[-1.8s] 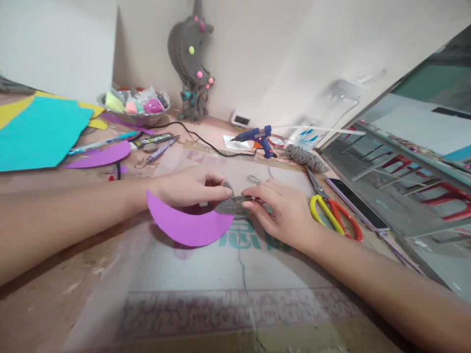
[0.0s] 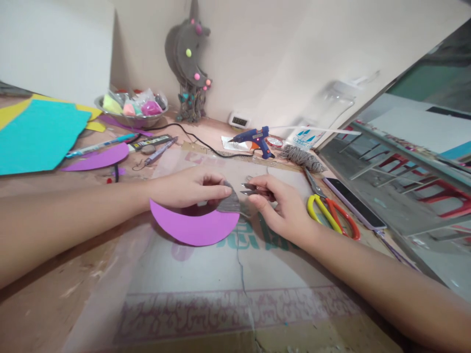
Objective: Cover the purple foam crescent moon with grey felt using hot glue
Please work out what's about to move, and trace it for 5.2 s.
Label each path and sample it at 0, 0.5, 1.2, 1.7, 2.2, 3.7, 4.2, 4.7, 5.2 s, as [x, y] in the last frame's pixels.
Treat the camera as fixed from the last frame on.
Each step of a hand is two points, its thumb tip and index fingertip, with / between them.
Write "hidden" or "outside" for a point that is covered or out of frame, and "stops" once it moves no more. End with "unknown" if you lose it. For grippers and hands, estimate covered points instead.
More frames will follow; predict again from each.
purple foam crescent with grey tip: [201, 229] [205, 236] [208, 236] [208, 236] [206, 232] [201, 223] stops
small metal thread snips: [252, 190] [255, 201] [257, 204] [254, 204] [258, 203] [246, 197] stops
right hand: [249, 198]/[247, 188] [235, 202]/[239, 209] [235, 206]/[243, 213] [234, 209]/[242, 214] [238, 202]/[243, 210] [249, 203]/[241, 190] stops

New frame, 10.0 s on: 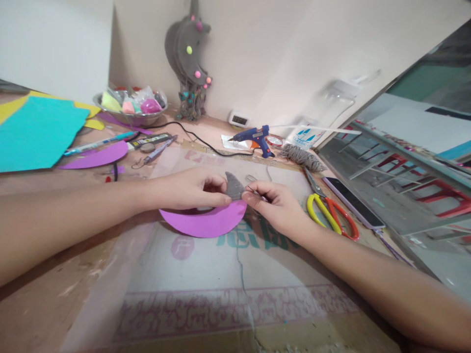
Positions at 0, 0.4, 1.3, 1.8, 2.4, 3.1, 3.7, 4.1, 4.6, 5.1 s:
purple foam crescent with grey tip: [210, 223] [215, 225] [214, 234] stops
small metal thread snips: [258, 194] [260, 191] [247, 202] [247, 203] [240, 205] [245, 205] [236, 204] [244, 204] [242, 204] [237, 204]
left hand: [230, 202]/[216, 205] [228, 202]/[220, 208] [233, 189]/[218, 201] stops
right hand: [242, 195]/[249, 205] [244, 193]/[253, 203] [245, 209]/[244, 202] [243, 208]/[244, 202] stops

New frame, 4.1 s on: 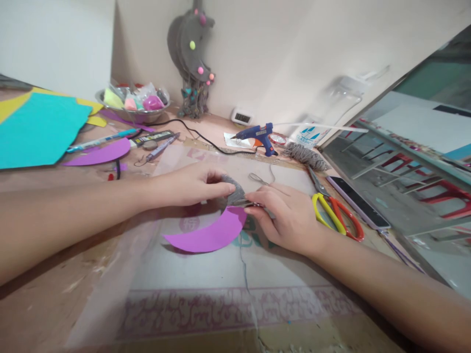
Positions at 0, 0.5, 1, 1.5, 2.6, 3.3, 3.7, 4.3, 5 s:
small metal thread snips: [248, 203] [246, 203] [240, 202] [240, 202] [237, 204] [247, 202] [241, 204] stops

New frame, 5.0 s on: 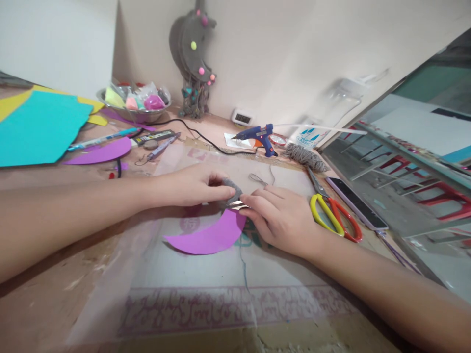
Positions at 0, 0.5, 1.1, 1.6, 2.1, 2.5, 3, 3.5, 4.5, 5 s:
purple foam crescent with grey tip: [219, 234] [219, 235] [219, 235] [220, 234] [219, 235] [220, 232] [224, 218] [222, 216] [224, 215] [254, 190]
small metal thread snips: [238, 205] [239, 205] [239, 206] [238, 206] [245, 207] [256, 193] [266, 188] [265, 188] [265, 186] [288, 194]
left hand: [235, 195]/[219, 203] [234, 193]/[220, 203] [234, 194]/[222, 202] [233, 195]/[221, 203] [235, 193]/[222, 202] [236, 191]/[222, 202] [237, 202]/[224, 205] [236, 197]/[221, 203] [235, 194]/[227, 197] [238, 169]/[229, 176]
right hand: [243, 211]/[245, 204] [245, 210]/[246, 204] [244, 211]/[245, 204] [247, 211]/[244, 205] [247, 210]/[246, 202] [252, 203]/[252, 188] [251, 188]/[255, 199] [250, 188]/[257, 200] [251, 188]/[254, 198] [268, 188]/[278, 196]

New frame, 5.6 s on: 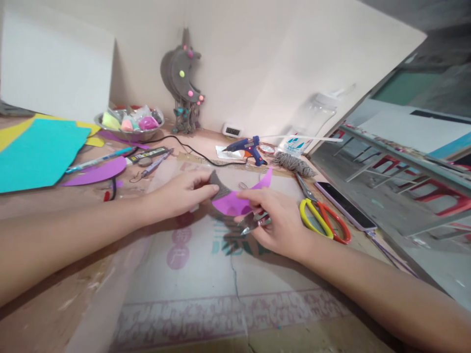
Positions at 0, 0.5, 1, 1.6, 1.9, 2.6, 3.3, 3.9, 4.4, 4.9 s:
purple foam crescent with grey tip: [233, 203] [230, 214] [230, 216] [228, 220] [226, 215] [227, 219] stops
small metal thread snips: [255, 224] [254, 208] [253, 208] [252, 209] [251, 206] [237, 205] [236, 205] [240, 204] [237, 206] [236, 205]
left hand: [218, 188]/[213, 197] [226, 207]/[213, 211] [226, 211]/[219, 216] [224, 212]/[219, 217] [225, 206]/[219, 213] stops
right hand: [245, 213]/[237, 197] [233, 208]/[231, 210] [230, 207]/[236, 215] [231, 209]/[235, 219] [236, 207]/[234, 203] [240, 210]/[236, 199] [238, 210]/[235, 200] [241, 208]/[237, 200] [238, 211]/[234, 201] [236, 210]/[233, 202]

